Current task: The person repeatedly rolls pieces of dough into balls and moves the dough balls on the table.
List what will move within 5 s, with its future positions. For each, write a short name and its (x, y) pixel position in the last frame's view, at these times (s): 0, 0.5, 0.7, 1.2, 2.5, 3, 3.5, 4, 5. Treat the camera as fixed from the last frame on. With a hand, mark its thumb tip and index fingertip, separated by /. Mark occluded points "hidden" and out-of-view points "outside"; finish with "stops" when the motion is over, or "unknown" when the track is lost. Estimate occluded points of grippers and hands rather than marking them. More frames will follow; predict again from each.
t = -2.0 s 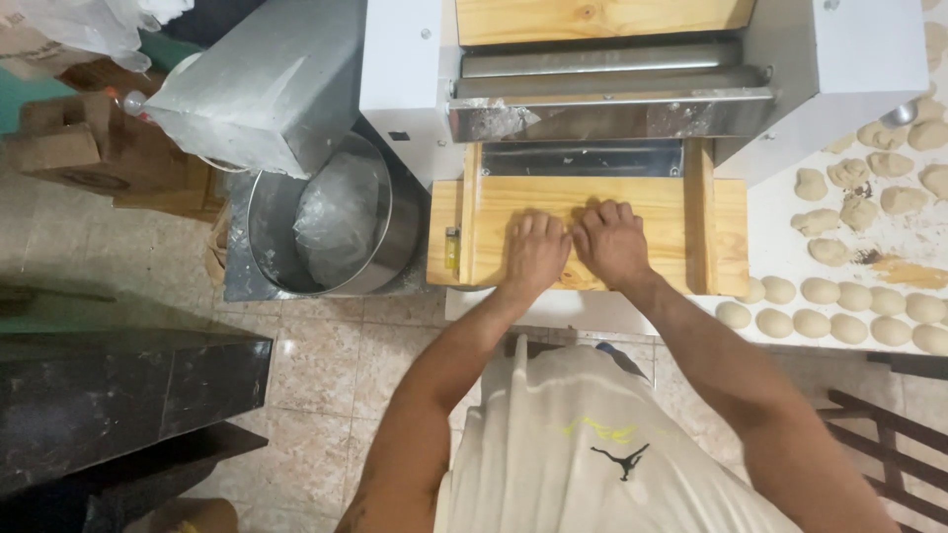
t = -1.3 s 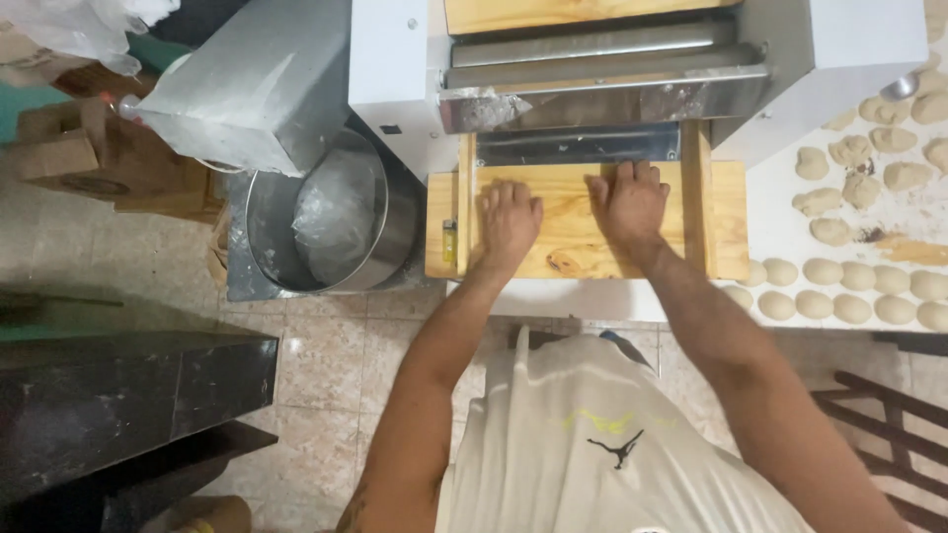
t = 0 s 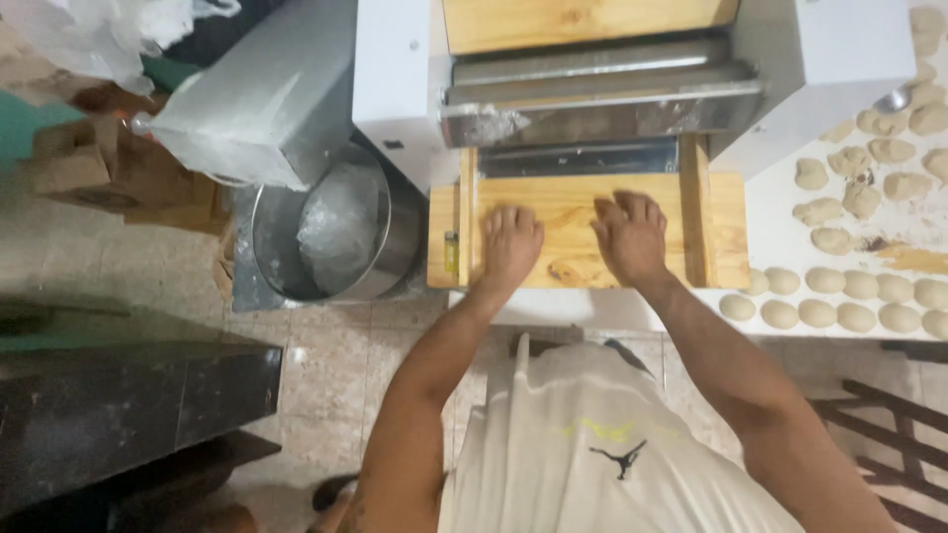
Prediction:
dough ball: (539, 248) (543, 244) (545, 243) (540, 245) (542, 247) (545, 236) (679, 350) outside outside
dough ball: (613, 234) (602, 237) (597, 239) (614, 234) (616, 235) (617, 226) (741, 371) outside outside
left hand: (538, 227)/(528, 221) (553, 215)/(546, 194) (560, 255)/(563, 234) (544, 256)/(545, 231) (553, 261)/(548, 231) (552, 266)/(543, 210) (693, 368)/(691, 332) outside (852, 254)/(846, 238)
right hand: (594, 224)/(599, 205) (584, 215)/(589, 194) (584, 258)/(573, 241) (596, 254)/(592, 231) (604, 256)/(597, 234) (605, 250)/(613, 201) (752, 376)/(736, 351) outside outside

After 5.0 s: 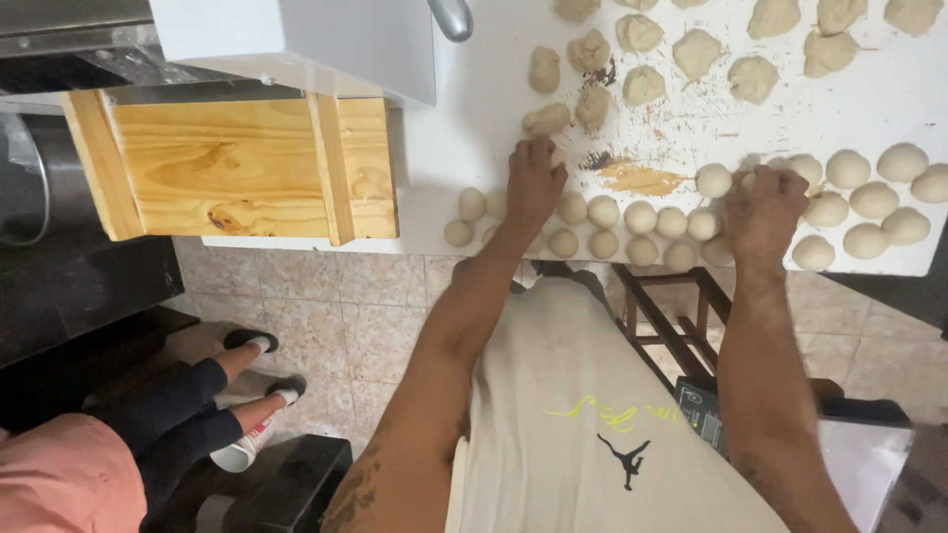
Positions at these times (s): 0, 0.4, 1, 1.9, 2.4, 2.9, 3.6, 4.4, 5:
dough ball: (550, 152) (533, 198) (273, 267) hidden hidden hidden hidden hidden hidden
dough ball: (547, 120) (547, 122) (452, 226) hidden hidden hidden hidden hidden hidden
left hand: (559, 168)/(552, 151) (525, 174)/(540, 183) (285, 259)/(296, 270) (187, 166)/(183, 166) (186, 159)/(179, 160) (188, 184)/(178, 176) (161, 129)/(136, 123) (183, 176)/(146, 156) (163, 125)/(141, 119)
right hand: (737, 181)/(756, 174) (547, 141)/(550, 122) (435, 205)/(426, 201) (185, 166)/(214, 153) (201, 179)/(225, 158) (198, 179)/(232, 156) (182, 128)/(223, 112) (209, 190)/(238, 156) (161, 119)/(199, 112)

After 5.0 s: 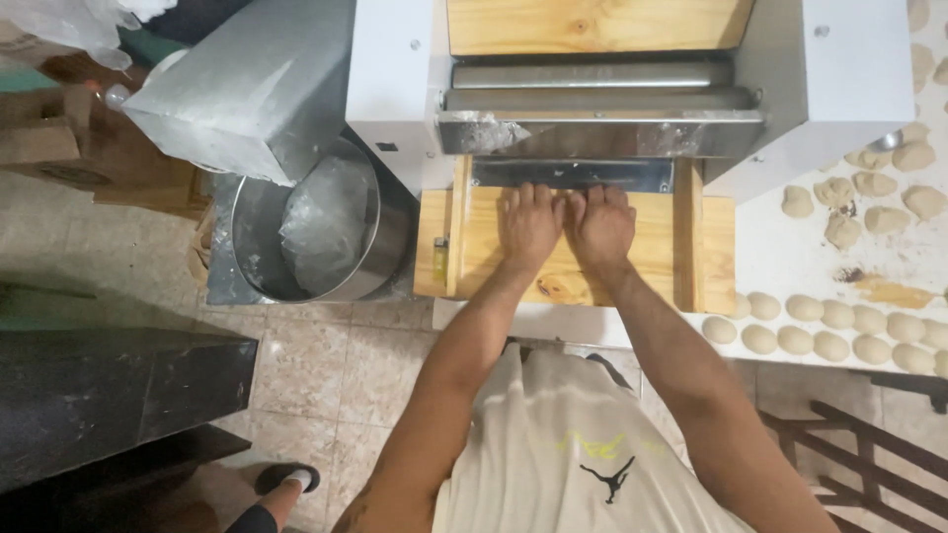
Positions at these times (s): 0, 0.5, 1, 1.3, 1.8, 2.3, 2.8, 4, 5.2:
left hand: (564, 203)/(544, 198) (566, 239)/(556, 229) (554, 269)/(534, 257) (566, 216)/(547, 210) (562, 254)/(551, 241) (551, 276)/(534, 265) (534, 260)/(514, 252) (550, 274)/(530, 263) (563, 247)/(550, 233)
right hand: (570, 197)/(589, 198) (562, 228)/(587, 221) (566, 271)/(599, 249) (566, 211)/(593, 208) (553, 255)/(582, 222) (566, 286)/(604, 260) (587, 258)/(613, 235) (565, 270)/(590, 245) (560, 239)/(589, 225)

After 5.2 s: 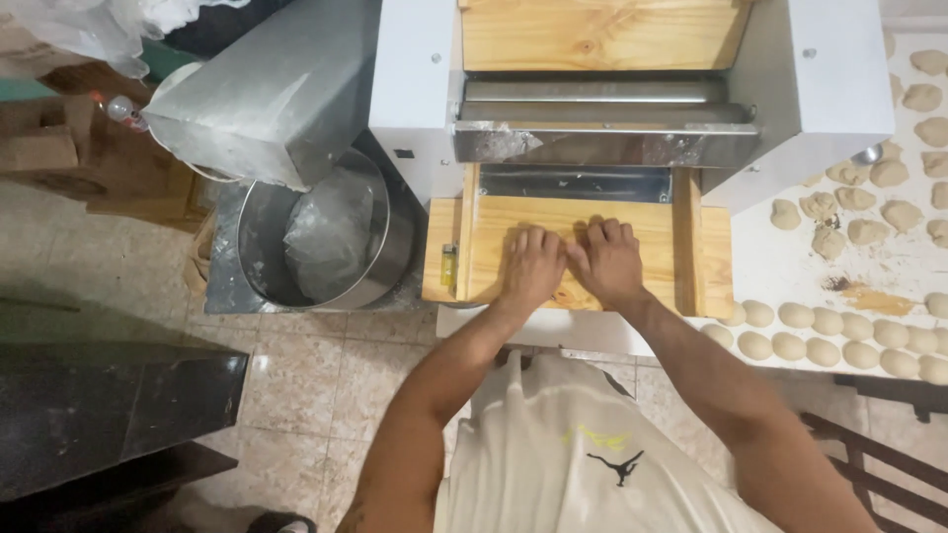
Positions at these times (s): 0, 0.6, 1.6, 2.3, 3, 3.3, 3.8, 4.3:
dough ball: hidden hidden hidden hidden (914, 338) (884, 306) stops
dough ball: hidden hidden hidden hidden (922, 326) (906, 310) stops
dough piece: (828, 243) (828, 243) (828, 243) (828, 243) (828, 243) (828, 243) (845, 248) (774, 340)
dough piece: (867, 232) (867, 232) (867, 232) (867, 232) (867, 232) (867, 232) (863, 232) (889, 270)
left hand: (566, 256)/(554, 243) (555, 254)/(534, 239) (565, 239)/(545, 223) (523, 276)/(547, 247) (921, 354)/(934, 328) (883, 318)/(888, 293) (848, 260)/(864, 247) (802, 348)/(793, 339)
right hand: (565, 248)/(591, 236) (574, 260)/(598, 229) (566, 230)/(600, 225) (580, 295)/(586, 272) (941, 326)/outside (929, 312)/(942, 297) (871, 237)/(884, 222) (920, 241)/(904, 242)

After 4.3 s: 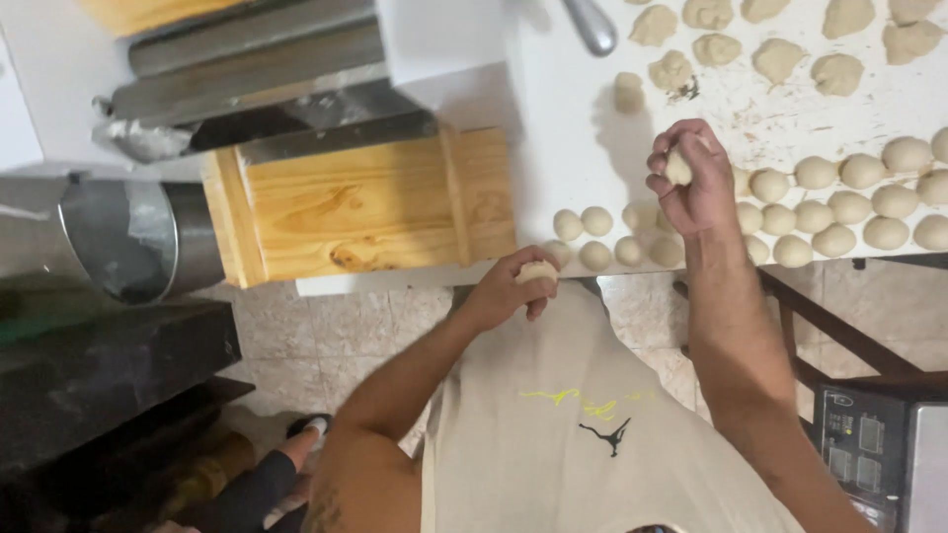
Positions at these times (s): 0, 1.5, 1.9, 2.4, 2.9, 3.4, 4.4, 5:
left hand: (552, 284)/(557, 270) (309, 185)/(298, 181) (313, 211)/(292, 204) (309, 203)/(299, 204) (311, 188)/(281, 179) (321, 182)/(293, 173) (321, 181)/(303, 177) (346, 256)/(329, 240)
right hand: (685, 133)/(676, 133) (336, 164)/(367, 163) (322, 229)/(348, 197) (326, 196)/(361, 166) (324, 201)/(363, 174) (314, 180)/(358, 157) (315, 174)/(353, 168) (351, 266)/(390, 231)

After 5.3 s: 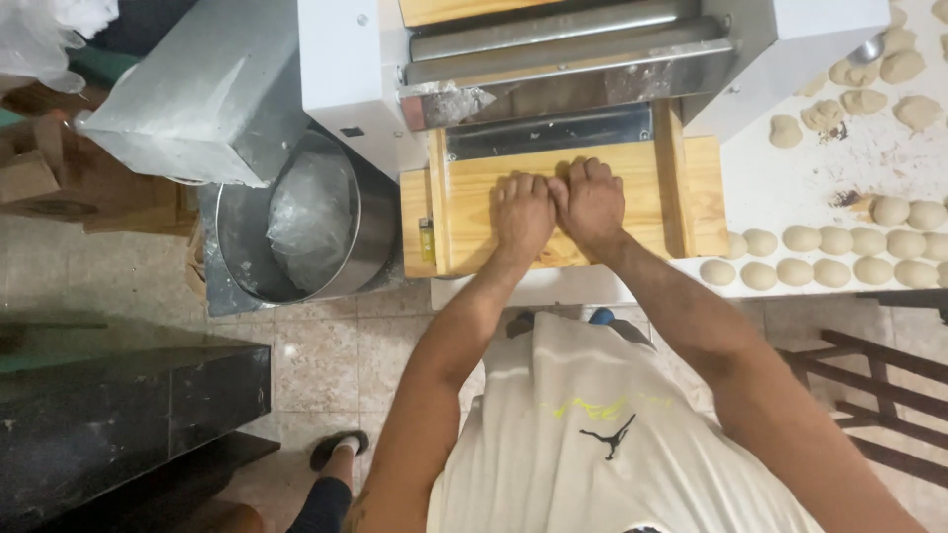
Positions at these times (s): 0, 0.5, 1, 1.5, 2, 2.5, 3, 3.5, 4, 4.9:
left hand: (552, 196)/(540, 186) (546, 215)/(531, 212) (541, 240)/(524, 229) (533, 244)/(511, 230) (526, 217)/(503, 211) (524, 201)/(494, 194) (539, 185)/(510, 180) (536, 182)/(518, 171) (545, 183)/(527, 178) (547, 201)/(533, 194)
right hand: (544, 185)/(571, 175) (539, 219)/(565, 202) (547, 250)/(572, 217) (554, 252)/(581, 226) (557, 227)/(581, 200) (547, 202)/(576, 180) (542, 184)/(574, 166) (536, 180)/(574, 163) (545, 181)/(573, 171) (532, 199)/(559, 186)

